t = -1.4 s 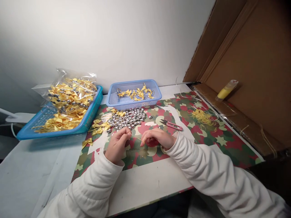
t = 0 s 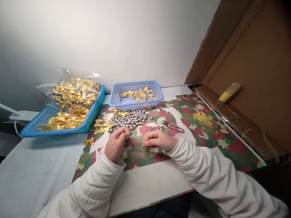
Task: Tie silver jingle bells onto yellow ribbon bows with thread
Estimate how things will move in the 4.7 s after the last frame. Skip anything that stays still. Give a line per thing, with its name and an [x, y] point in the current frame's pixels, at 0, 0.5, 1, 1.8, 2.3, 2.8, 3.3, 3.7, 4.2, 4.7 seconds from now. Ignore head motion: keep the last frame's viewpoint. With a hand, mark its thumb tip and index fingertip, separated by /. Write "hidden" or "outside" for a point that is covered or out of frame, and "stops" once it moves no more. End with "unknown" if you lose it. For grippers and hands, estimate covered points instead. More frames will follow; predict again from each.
pink thread snips: [173, 127] [173, 127] [173, 127] [173, 127] [171, 124] [150, 129] [144, 135] [149, 128] [150, 127] [152, 126]
thin gold thread: [137, 139] [138, 140] [139, 138] [144, 137] [143, 144] [139, 139] [141, 139] [140, 138] [143, 142] [143, 141]
left hand: [129, 134]/[126, 138] [134, 134]/[130, 141] [132, 134]/[127, 140] [143, 137]/[136, 147] [142, 140]/[141, 149] [138, 135]/[138, 143] [140, 135]/[138, 144] [140, 135]/[139, 144] [144, 138]/[142, 146] [145, 139]/[142, 148]
right hand: [144, 144]/[143, 148] [143, 146]/[144, 150] [148, 137]/[150, 142] [149, 135]/[147, 137] [168, 126]/[171, 125] [153, 127]/[149, 133] [146, 134]/[147, 141] [150, 129]/[147, 133] [144, 140]/[141, 137] [144, 141]/[144, 142]

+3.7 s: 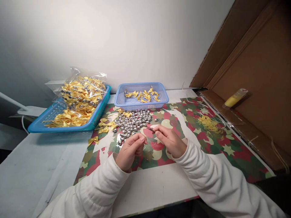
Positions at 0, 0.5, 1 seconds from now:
left hand: [146, 136]/[144, 145] [150, 140]/[146, 148] [151, 141]/[147, 150]
right hand: [155, 131]/[152, 135] [149, 142]/[146, 138] [149, 142]/[149, 144]

